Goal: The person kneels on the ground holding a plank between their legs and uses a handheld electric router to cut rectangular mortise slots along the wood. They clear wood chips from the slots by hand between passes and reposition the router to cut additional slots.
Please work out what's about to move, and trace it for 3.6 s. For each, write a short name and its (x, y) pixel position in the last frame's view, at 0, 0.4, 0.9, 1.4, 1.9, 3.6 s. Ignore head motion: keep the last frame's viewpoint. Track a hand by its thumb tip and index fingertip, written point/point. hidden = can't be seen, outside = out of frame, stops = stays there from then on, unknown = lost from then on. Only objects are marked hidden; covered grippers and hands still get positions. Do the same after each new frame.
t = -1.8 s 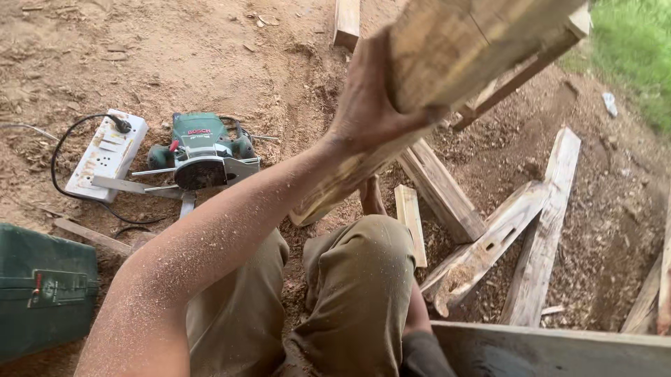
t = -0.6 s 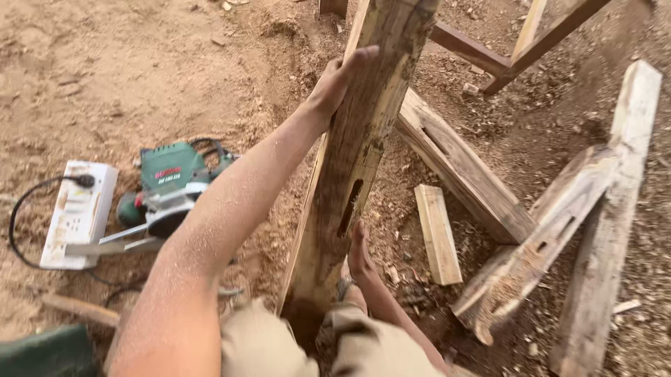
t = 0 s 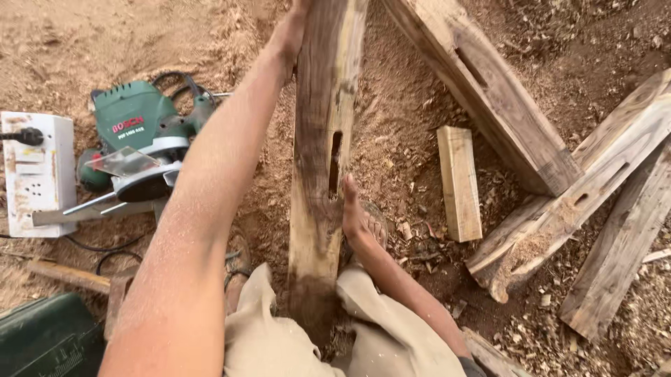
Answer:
wooden beam with mortise slot: (325, 115) (310, 146) (306, 150) stops
left hand: outside (289, 51)/(298, 48) (321, 201)/(320, 188) outside (282, 240)/(273, 223) (29, 231)/(16, 233)
right hand: (353, 183)/(352, 171) (339, 208)/(335, 201) (355, 206)/(362, 183) (335, 211)/(336, 193) (353, 191)/(353, 179) (263, 189)/(258, 170)

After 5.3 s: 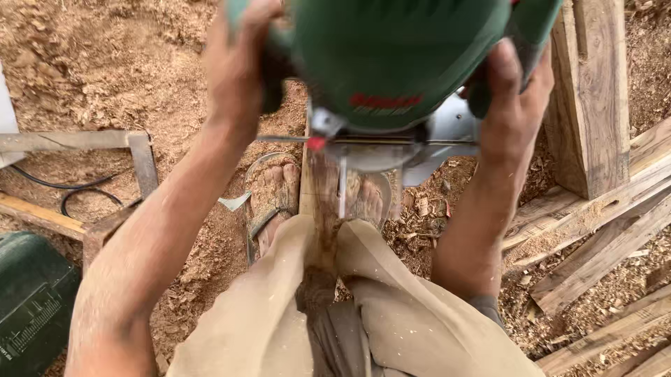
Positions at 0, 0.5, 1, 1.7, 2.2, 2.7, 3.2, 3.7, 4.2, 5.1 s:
green Bosch plunge router: (388, 68) (379, 69) (384, 64) (381, 54) (379, 48) (381, 57) (372, 69) (383, 56) (388, 45) (391, 33)
right hand: (493, 59)/(492, 31) (487, 20)/(455, 35) (478, 58)/(470, 44) outside outside (484, 4)/outside (489, 42)/(487, 12) (500, 26)/outside (507, 7)/outside outside

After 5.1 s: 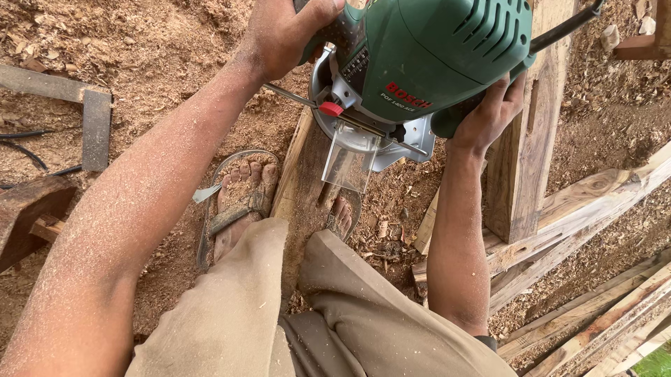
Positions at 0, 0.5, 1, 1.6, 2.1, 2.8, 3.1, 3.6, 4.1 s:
green Bosch plunge router: (411, 71) (412, 69) (403, 78) (396, 86) (391, 85) (404, 63) (401, 69) (397, 82) (402, 82)
left hand: (334, 4)/(333, 15) (334, 2)/(328, 8) (333, 13)/(323, 15) (329, 25)/(318, 28) (317, 28)/(312, 17) outside (334, 9)/outside (327, 22)/(317, 27) (333, 22)/(321, 20)
right hand: (508, 68)/(505, 45) (507, 67)/(506, 43) (500, 86)/(498, 64) (494, 94)/(488, 73) (484, 92)/(482, 70) (496, 71)/(492, 50) (493, 79)/(495, 56) (490, 92)/(489, 71) (489, 94)/(494, 72)

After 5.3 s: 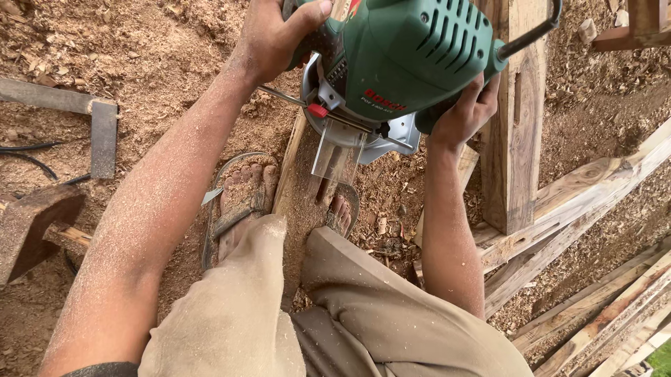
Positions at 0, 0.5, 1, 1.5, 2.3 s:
green Bosch plunge router: (393, 68) (399, 72) (398, 80) (396, 67) (403, 80)
left hand: (331, 5)/(322, 13) (325, 22)/(323, 2) (324, 30)/(320, 9) (333, 16)/(324, 11) (333, 34)/(327, 9)
right hand: (483, 69)/(486, 45) (478, 83)/(486, 59) (480, 91)/(488, 65) (487, 76)/(497, 46) (484, 86)/(491, 66)

